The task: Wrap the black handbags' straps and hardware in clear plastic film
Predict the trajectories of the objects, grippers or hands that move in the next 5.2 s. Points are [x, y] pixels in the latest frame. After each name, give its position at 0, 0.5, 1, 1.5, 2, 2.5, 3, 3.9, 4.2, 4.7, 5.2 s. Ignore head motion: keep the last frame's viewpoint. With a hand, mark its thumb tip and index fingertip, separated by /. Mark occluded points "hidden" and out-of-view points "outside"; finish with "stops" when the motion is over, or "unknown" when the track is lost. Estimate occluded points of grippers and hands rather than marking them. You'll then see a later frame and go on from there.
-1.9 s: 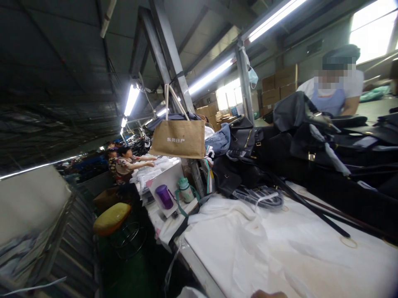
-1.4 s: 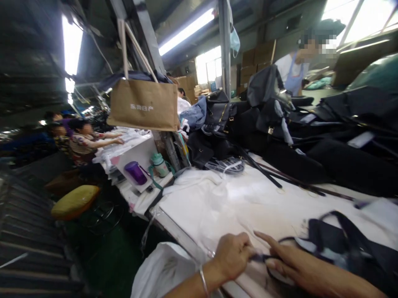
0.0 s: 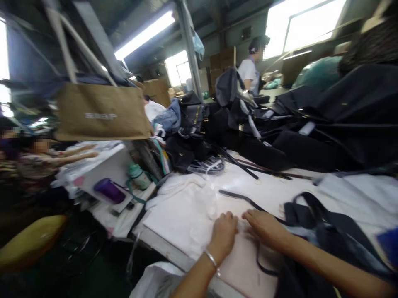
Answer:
black handbag with gold zipper: [330, 257] [330, 257] [330, 257] [330, 257] outside outside outside hidden hidden outside outside
clear plastic strap sleeve: [240, 225] [240, 238] [251, 285] [251, 244] [238, 239] [240, 243] [242, 243] [232, 239] [241, 244] [245, 261] [252, 251]
left hand: [234, 226]/[238, 222] [235, 236]/[236, 237] outside/[249, 256] [252, 250]/[247, 256] [244, 243]/[245, 248] [241, 234]/[246, 240] [243, 244]/[243, 252] [237, 242]/[236, 247] [237, 242]/[241, 247] [245, 248]/[248, 262] [248, 244]/[249, 253]

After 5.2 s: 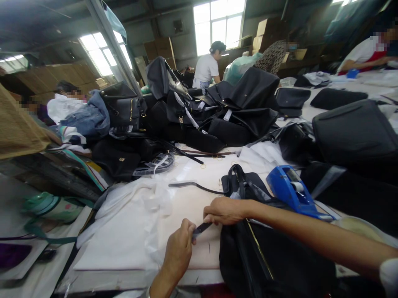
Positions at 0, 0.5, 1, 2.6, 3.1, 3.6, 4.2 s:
black handbag with gold zipper: [269, 248] [259, 231] [253, 216] hidden [272, 196] [301, 277] [289, 275]
clear plastic strap sleeve: [197, 232] [167, 242] [191, 209] [208, 220] [250, 221] outside outside
left hand: [193, 227]/[196, 234] [193, 217]/[195, 223] [187, 202]/[190, 208] [192, 280]/[191, 274] unknown
right hand: [206, 224]/[205, 222] [205, 219]/[206, 219] [196, 182]/[195, 181] unknown

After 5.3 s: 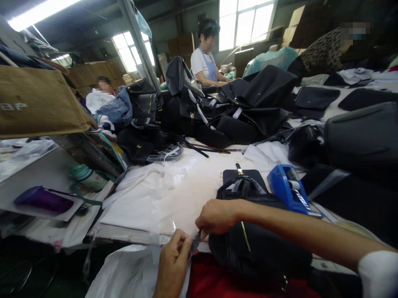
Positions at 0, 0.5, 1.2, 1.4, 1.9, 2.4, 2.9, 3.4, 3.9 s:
black handbag with gold zipper: [256, 236] [259, 236] [259, 235] [258, 236] [259, 236] [264, 235] [266, 233] [265, 227] [264, 224]
clear plastic strap sleeve: [195, 243] [195, 244] [194, 239] [200, 239] [205, 226] [217, 210] [223, 201] [226, 197] [223, 202]
left hand: [190, 237]/[192, 248] [192, 235]/[193, 247] [194, 231]/[194, 242] [197, 230]/[197, 241] [203, 217]/[204, 227] [211, 208]/[210, 215] [220, 201]/[219, 207] [223, 192]/[222, 198] [226, 192]/[224, 199]
right hand: [207, 234]/[207, 228] [209, 235]/[206, 228] [209, 227]/[210, 222] [209, 233]/[209, 226] [220, 217]/[218, 213] [227, 209]/[222, 205] [229, 203]/[229, 202] [239, 198]/[235, 194] [238, 196]/[234, 194]

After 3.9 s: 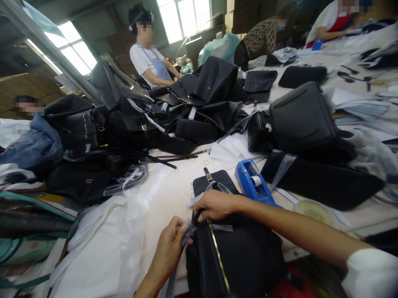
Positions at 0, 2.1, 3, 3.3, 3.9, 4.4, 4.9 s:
black handbag with gold zipper: [231, 250] [236, 266] [236, 249] [238, 248] [238, 245] [238, 240] [239, 243]
clear plastic strap sleeve: [185, 238] outside [193, 248] [197, 239] [202, 242] [209, 212] [204, 255]
left hand: [187, 223]/[188, 231] outside/[161, 290] [190, 231]/[191, 238] [193, 225]/[194, 233] [199, 217]/[199, 225] [204, 206]/[204, 213] [211, 201]/[212, 199]
right hand: [202, 222]/[199, 218] [201, 242]/[200, 239] [205, 217]/[205, 217] [208, 214]/[206, 216] [212, 212]/[211, 210] [222, 199]/[218, 198] [220, 201]/[213, 198]

